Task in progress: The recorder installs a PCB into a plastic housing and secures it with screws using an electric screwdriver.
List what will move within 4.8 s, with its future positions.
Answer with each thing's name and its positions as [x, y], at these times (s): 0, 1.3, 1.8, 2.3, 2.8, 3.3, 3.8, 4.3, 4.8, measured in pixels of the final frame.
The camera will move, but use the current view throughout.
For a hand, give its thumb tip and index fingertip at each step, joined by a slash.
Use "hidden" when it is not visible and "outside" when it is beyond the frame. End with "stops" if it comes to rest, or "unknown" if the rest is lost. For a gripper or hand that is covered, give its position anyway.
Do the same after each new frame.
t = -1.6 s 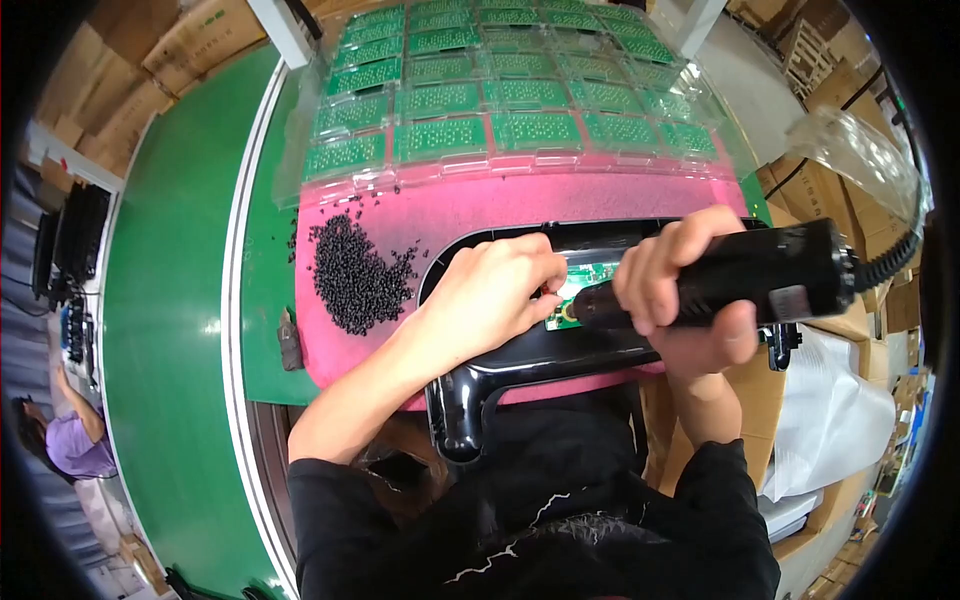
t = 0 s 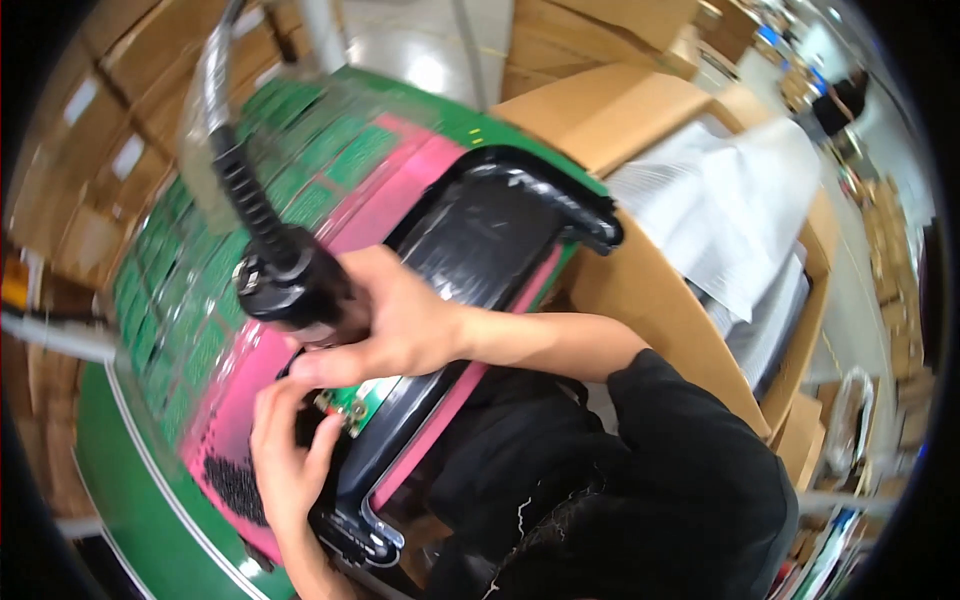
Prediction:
black electric screwdriver: [305, 294] [412, 179] stops
black plastic housing: [450, 307] [126, 582] outside outside stops
green circuit board: [357, 399] [150, 595] outside outside stops
black plastic housing: hidden hidden hidden [823, 234] [520, 271] [449, 334] [466, 347] [473, 340] [474, 306]
left hand: [335, 421]/[309, 385] outside outside [622, 398]/[578, 304] [428, 498]/[388, 410] [352, 385]/[320, 360] [347, 385]/[330, 387] [345, 377]/[326, 378] [358, 366]/[340, 362]
right hand: [292, 371]/[298, 338] [756, 268]/[776, 296] [775, 151]/[773, 145] [880, 181]/[867, 172] [631, 261]/[600, 242] [376, 236]/[386, 220] [344, 90]/[330, 79] [351, 91]/[287, 85] [356, 77]/[300, 74]

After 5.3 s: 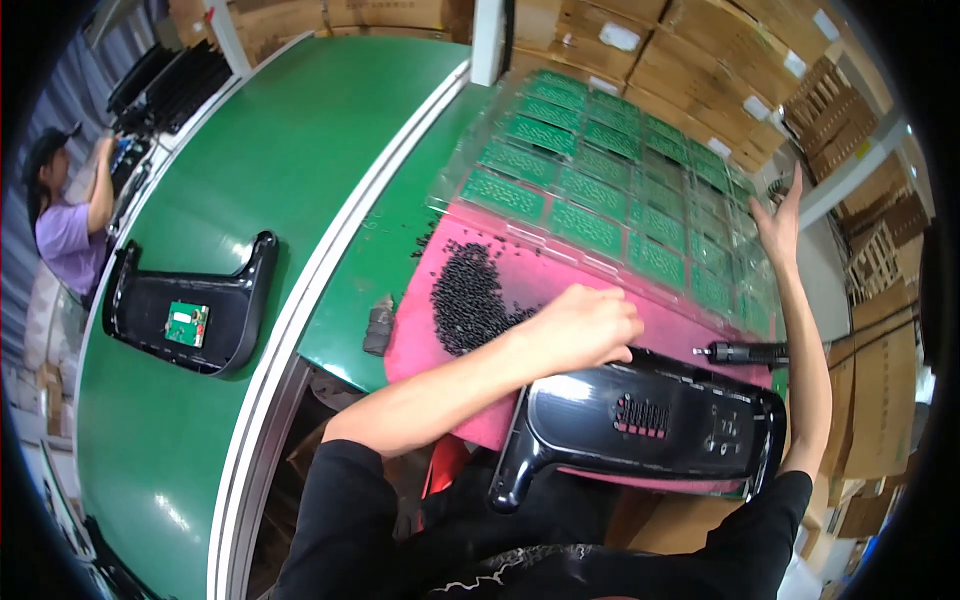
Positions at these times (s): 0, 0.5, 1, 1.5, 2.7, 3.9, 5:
black electric screwdriver: [753, 354] [753, 354] [753, 354] [753, 354] [753, 354] [686, 288] [693, 309]
black plastic housing: [642, 420] [583, 407] stops
green circuit board: [782, 189] [698, 354] [617, 442] [614, 394] [591, 355] stops
left hand: [624, 359]/[623, 335] [637, 384]/[672, 316] [564, 440]/[619, 394] [567, 408]/[591, 356] [563, 300]/[563, 278] [583, 310]/[596, 300] [580, 330]/[596, 312]
right hand: [759, 196]/[799, 160] [684, 392]/[759, 314] [668, 452]/[668, 435] [643, 430]/[664, 380] [700, 390]/[718, 349] [749, 279]/[719, 263] [788, 358]/[741, 279]

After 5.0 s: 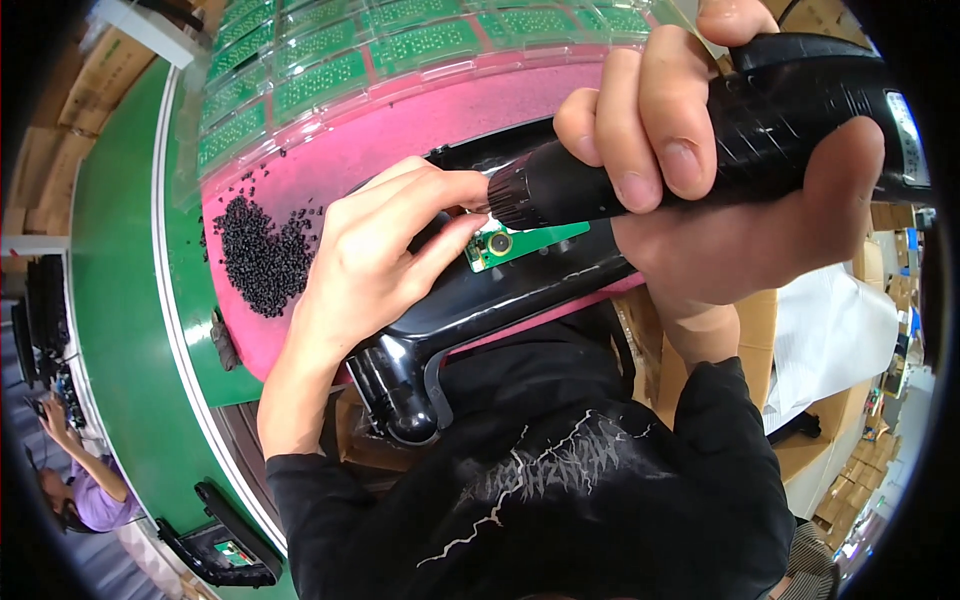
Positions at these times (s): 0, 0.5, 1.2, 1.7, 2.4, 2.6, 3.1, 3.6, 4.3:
black electric screwdriver: [713, 147] [738, 155] [705, 89] [672, 77] [576, 142] [550, 136] [520, 102] [549, 91] [581, 174]
left hand: [480, 221]/[484, 185] [474, 211]/[468, 161] [455, 227]/[479, 204] [430, 243]/[470, 223] [475, 219]/[460, 170] [462, 208]/[450, 163] [413, 165]/[404, 155] [430, 165]/[399, 179] [456, 211]/[451, 192]
right hand: [881, 179]/[753, 19] [877, 171]/[744, 32] [721, 74]/[631, 38] [625, 64]/[580, 49] [899, 177]/outside [901, 153]/outside [598, 0]/[487, 6] [485, 117]/[449, 83] [880, 303]/[703, 13]

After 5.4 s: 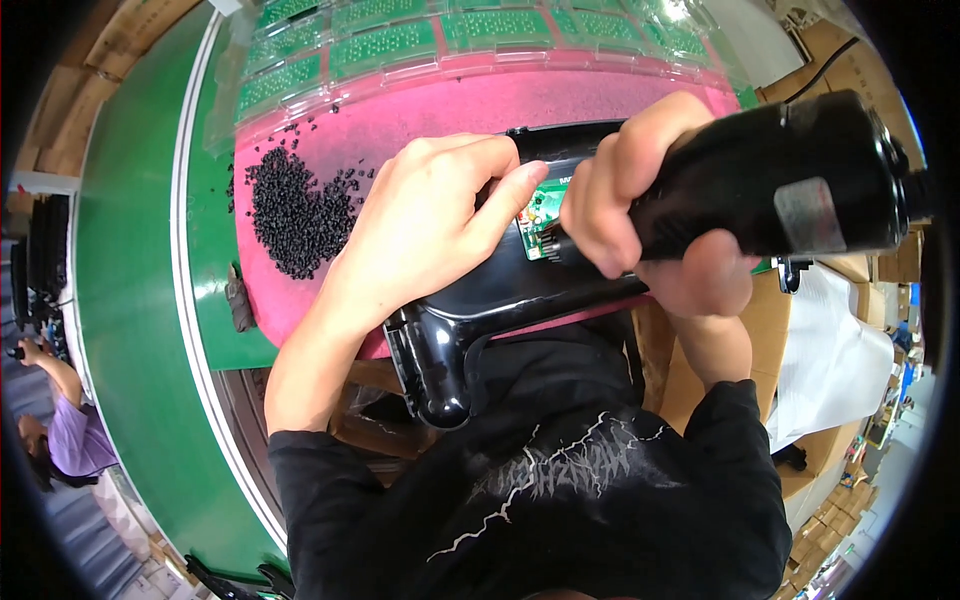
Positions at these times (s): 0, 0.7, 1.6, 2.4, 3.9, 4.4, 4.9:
black electric screwdriver: [720, 187] [767, 217] [783, 169] [714, 79] stops
black plastic housing: [578, 255] [578, 255] [578, 255] [579, 235] hidden [110, 527] hidden
green circuit board: [552, 219] [552, 219] [552, 219] [552, 219] [79, 428] [133, 412] [130, 477]
left hand: [530, 173]/[496, 185] [553, 241]/[537, 218] [532, 257]/[553, 188] [477, 157]/[468, 130] [160, 467]/[140, 434] [131, 405]/[130, 380] [149, 388]/[145, 361]
right hand: [725, 262]/[619, 142] [886, 343]/[814, 173] [816, 188]/[742, 125] [830, 108]/[820, 62] unknown

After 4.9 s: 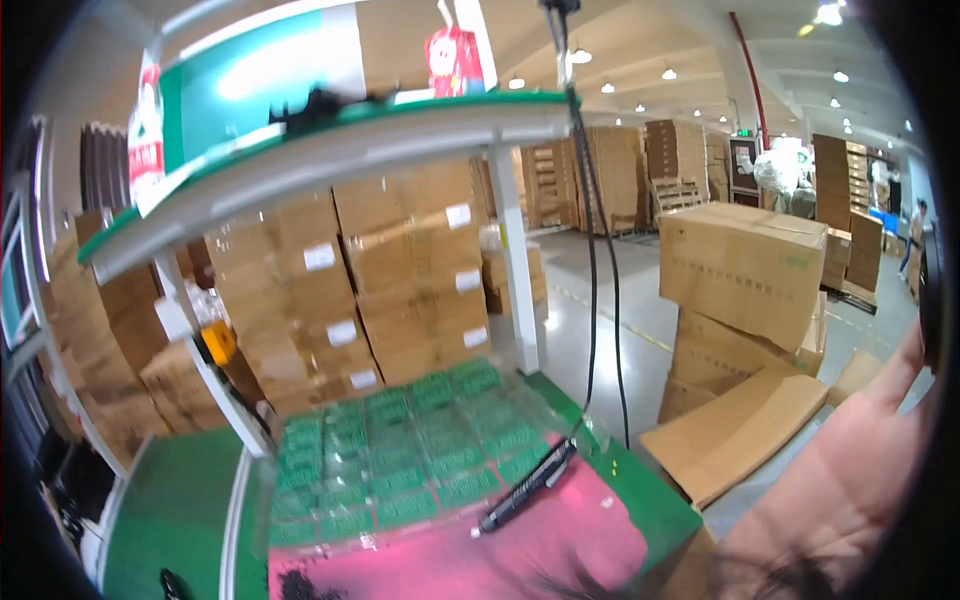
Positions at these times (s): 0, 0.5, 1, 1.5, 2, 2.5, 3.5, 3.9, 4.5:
green circuit board: hidden hidden hidden hidden hidden hidden [352, 417] [352, 417] [349, 473]
left hand: outside outside outside outside outside outside [413, 572]/[398, 558] [404, 569]/[387, 560] [378, 555]/[329, 514]

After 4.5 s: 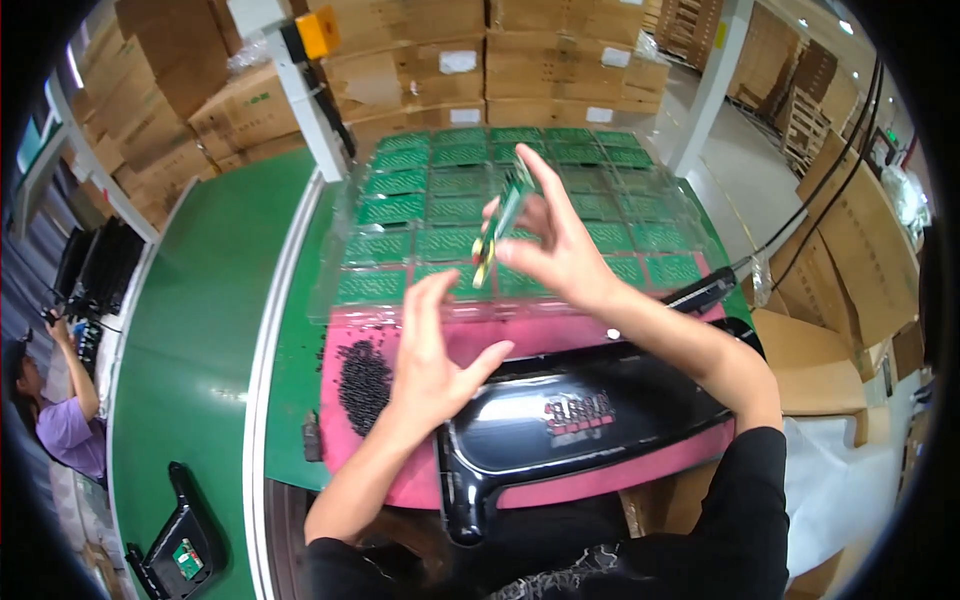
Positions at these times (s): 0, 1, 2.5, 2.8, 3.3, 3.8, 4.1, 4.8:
black electric screwdriver: [693, 295] [693, 295] [693, 295] [682, 292] [682, 283] [662, 368] [681, 390] [675, 392]
green circuit board: [502, 222] [580, 430] [573, 406] stops
left hand: [505, 348]/[457, 277] [522, 460]/[547, 401] [448, 370]/[439, 351] [404, 384]/[407, 364] [422, 353]/[425, 342] [542, 395]/[549, 382] [547, 399]/[552, 398] [555, 427]/[558, 411]
right hand: [492, 251]/[518, 154] [627, 459]/[622, 398] [718, 317]/[727, 278] [720, 260]/[727, 244] [722, 238]/[697, 223] [775, 328]/[716, 301] [805, 406]/[757, 359] [772, 437]/[720, 385]

